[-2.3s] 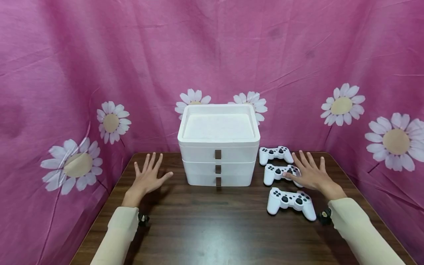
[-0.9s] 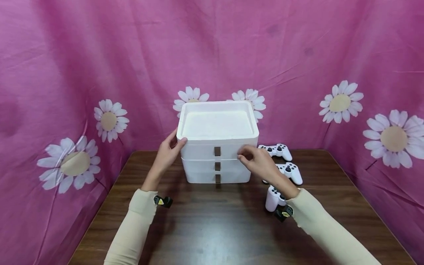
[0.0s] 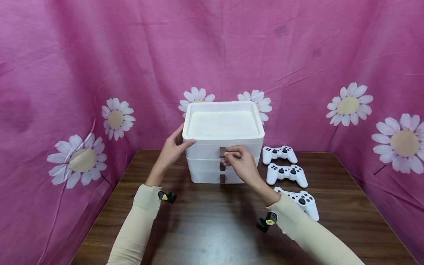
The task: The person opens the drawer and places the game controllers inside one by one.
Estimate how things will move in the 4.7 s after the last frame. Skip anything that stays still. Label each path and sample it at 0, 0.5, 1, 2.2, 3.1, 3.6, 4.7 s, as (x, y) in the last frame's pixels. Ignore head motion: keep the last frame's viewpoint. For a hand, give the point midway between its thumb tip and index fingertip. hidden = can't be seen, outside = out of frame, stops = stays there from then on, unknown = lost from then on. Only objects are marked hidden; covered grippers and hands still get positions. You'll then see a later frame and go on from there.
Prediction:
white plastic drawer with brown tab: (223, 151) (222, 151) (223, 154) (224, 186) stops
right hand: (230, 153) (223, 153) (224, 157) (225, 196) (298, 181) (295, 199) (295, 197)

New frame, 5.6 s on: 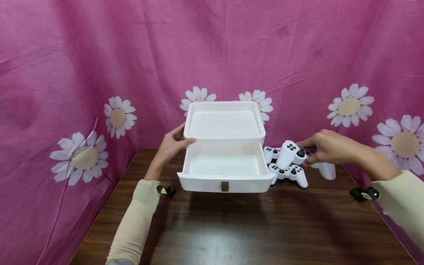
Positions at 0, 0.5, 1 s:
white game controller: (307, 156) (303, 136) (280, 128)
right hand: (304, 158) (300, 137) (279, 134)

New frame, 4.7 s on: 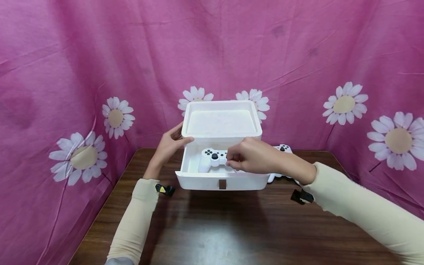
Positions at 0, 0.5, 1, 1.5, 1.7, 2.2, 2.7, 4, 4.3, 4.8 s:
white plastic drawer with brown tab: (223, 184) (223, 184) (223, 184) (223, 184) (223, 184) (223, 184) (223, 183) (222, 154) (222, 149) (221, 148)
right hand: (235, 168) (240, 183) (239, 195) (232, 195) (231, 193) (227, 196) (224, 188) (222, 156) (222, 150) (222, 150)

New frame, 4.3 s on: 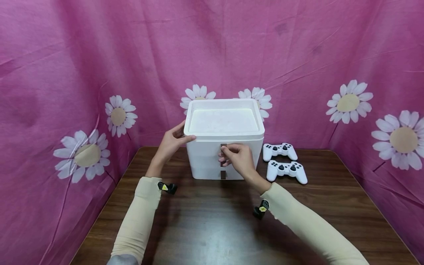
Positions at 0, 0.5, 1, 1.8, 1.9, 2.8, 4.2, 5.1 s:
white plastic drawer with brown tab: (220, 163) (220, 163) (220, 163) (223, 162) (223, 163) (223, 172) (224, 193) (224, 193)
right hand: (224, 149) (224, 148) (231, 162) (225, 165) (225, 164) (226, 175) (227, 201) (266, 177)

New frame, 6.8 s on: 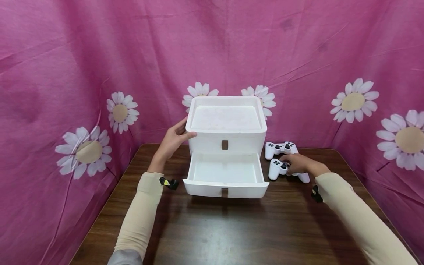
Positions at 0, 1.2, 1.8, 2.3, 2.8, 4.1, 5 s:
white game controller: (289, 169) (290, 168) (293, 165) (297, 158) (294, 153) (259, 152) (234, 158)
right hand: (291, 170) (291, 169) (294, 166) (296, 159) (293, 156) (265, 156) (235, 161)

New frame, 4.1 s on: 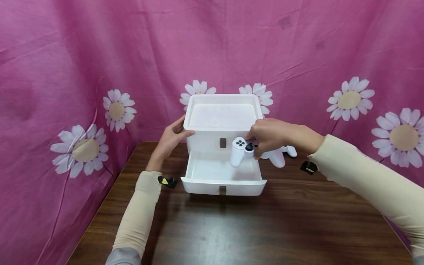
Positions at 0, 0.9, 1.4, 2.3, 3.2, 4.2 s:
white game controller: (257, 150) (232, 156) (227, 161) (227, 167) stops
right hand: (262, 154) (233, 160) (228, 164) (226, 169) (233, 172) (233, 201)

